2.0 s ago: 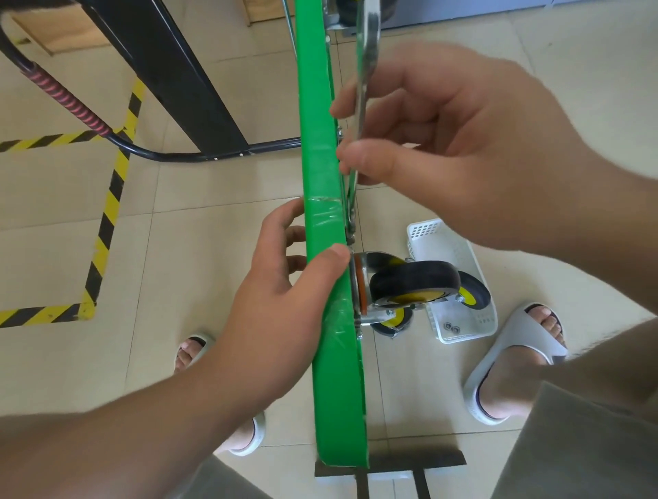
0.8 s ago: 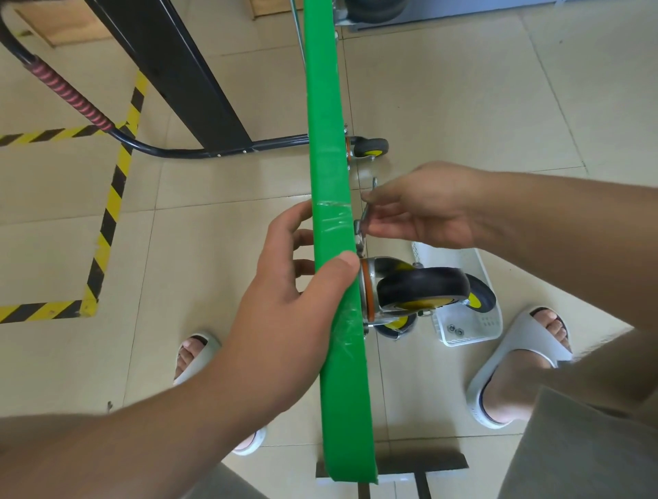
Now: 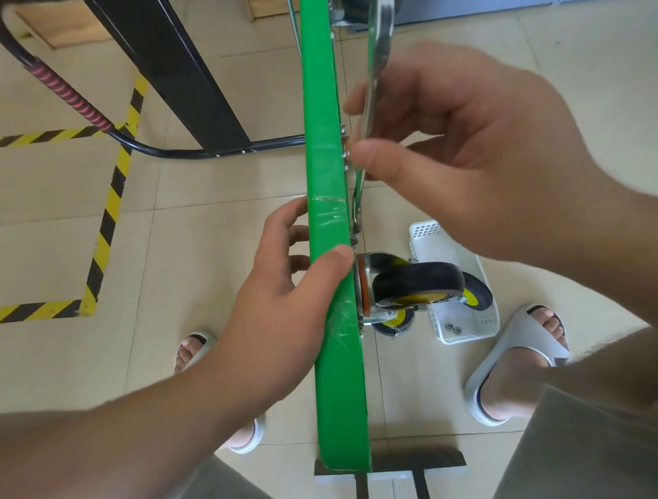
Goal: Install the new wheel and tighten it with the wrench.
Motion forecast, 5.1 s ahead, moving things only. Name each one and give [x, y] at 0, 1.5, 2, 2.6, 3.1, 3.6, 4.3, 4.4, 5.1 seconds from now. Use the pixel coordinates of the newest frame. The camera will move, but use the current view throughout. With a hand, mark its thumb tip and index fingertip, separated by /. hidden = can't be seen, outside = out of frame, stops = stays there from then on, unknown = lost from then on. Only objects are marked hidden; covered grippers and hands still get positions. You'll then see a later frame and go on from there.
silver combination wrench: [367, 129] [369, 181] [358, 118] [353, 153] [352, 153] [353, 199] [360, 118] [359, 126] [350, 147]
right hand: [362, 143]/[359, 112] [368, 168]/[369, 176] [351, 120]/[355, 103] [348, 168]/[345, 146] [351, 136]/[340, 141] [349, 183]/[345, 188] [359, 115]/[358, 111] [359, 120]/[356, 115] [348, 135]/[345, 139]

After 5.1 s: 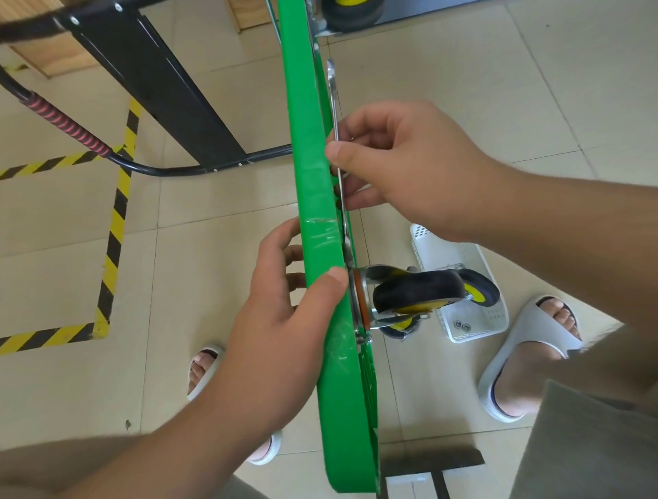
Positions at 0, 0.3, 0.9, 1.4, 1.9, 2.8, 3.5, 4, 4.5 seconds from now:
silver combination wrench: [339, 165] [343, 175] [350, 205] [344, 132] [342, 161] [346, 202] [351, 213] [409, 193] [435, 250]
left hand: [334, 265]/[316, 205] [334, 268]/[319, 204] [333, 269]/[318, 207] [334, 267]/[317, 209] [333, 267]/[318, 207] [333, 268]/[315, 207] [331, 271]/[316, 209] [335, 266]/[316, 208] [331, 260]/[322, 219]
right hand: [336, 153]/[334, 157] [340, 157]/[339, 167] [344, 187]/[343, 199] [339, 120]/[343, 118] [338, 153]/[335, 152] [337, 178]/[338, 189] [347, 195]/[341, 204] [401, 183]/[406, 181] [449, 265]/[444, 265]

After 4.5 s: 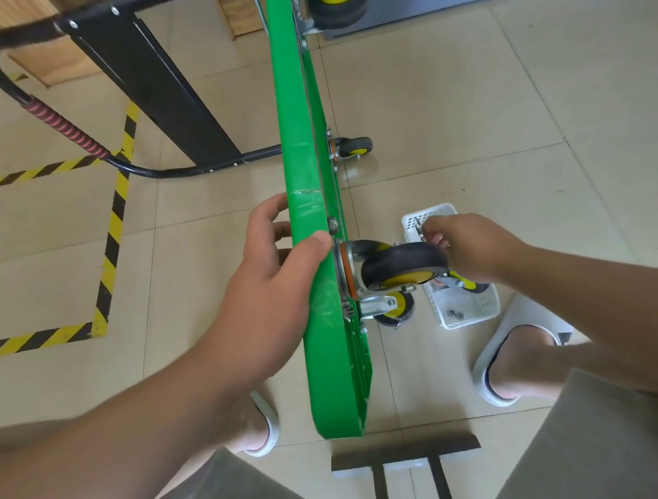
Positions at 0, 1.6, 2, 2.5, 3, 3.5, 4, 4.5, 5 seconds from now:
silver combination wrench: [423, 233] hidden hidden hidden hidden hidden [452, 308] stops
small metal nut: hidden hidden hidden hidden hidden hidden [442, 223] [392, 296] [357, 327]
left hand: [315, 227]/[306, 189] [321, 244]/[311, 189] [319, 248]/[312, 192] [317, 249]/[314, 194] [321, 248]/[309, 191] [317, 224]/[304, 187] stops
right hand: [437, 247]/[432, 247] [458, 316]/[455, 312] [455, 321]/[453, 318] [450, 318]/[449, 312] [452, 317]/[450, 315] [435, 283]/[434, 288] [438, 230]/[441, 222] [389, 304]/[388, 297] [363, 337]/[359, 330]

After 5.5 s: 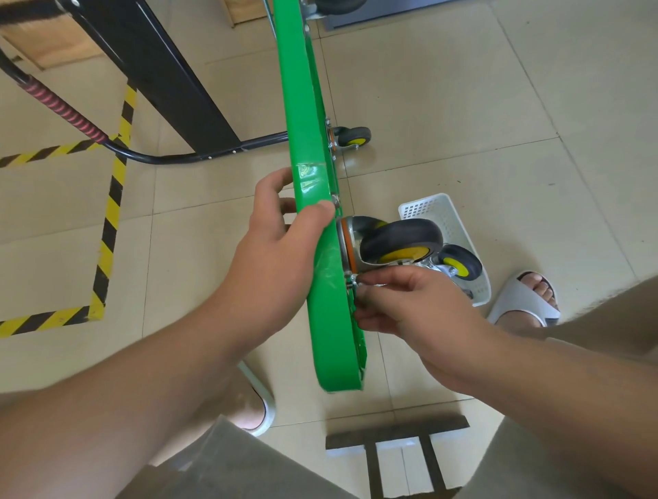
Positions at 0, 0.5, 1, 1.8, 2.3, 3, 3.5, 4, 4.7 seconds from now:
right hand: [361, 294]/[355, 287] [359, 293]/[348, 289] [358, 285]/[350, 299] [358, 288]/[348, 297] [355, 282]/[352, 306] [362, 290]/[347, 302] [357, 286]/[345, 305] [349, 281]/[349, 312] [344, 282]/[356, 310]

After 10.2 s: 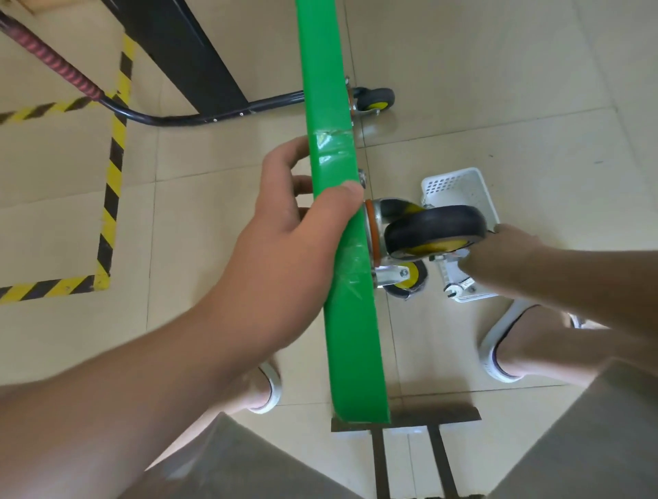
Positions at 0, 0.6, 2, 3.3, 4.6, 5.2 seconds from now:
silver combination wrench: [471, 280] [456, 320] [411, 377] [420, 327] [419, 391] [418, 332]
small metal nut: hidden hidden [373, 276] [372, 276] [378, 291] [371, 277]
left hand: [347, 177]/[333, 133] [349, 177]/[333, 137] [354, 187]/[341, 142] stops
right hand: [486, 276]/[479, 273] [461, 306]/[453, 324] [391, 331]/[380, 332] [400, 311]/[396, 299] [378, 328]/[376, 359] [399, 317]/[392, 300]

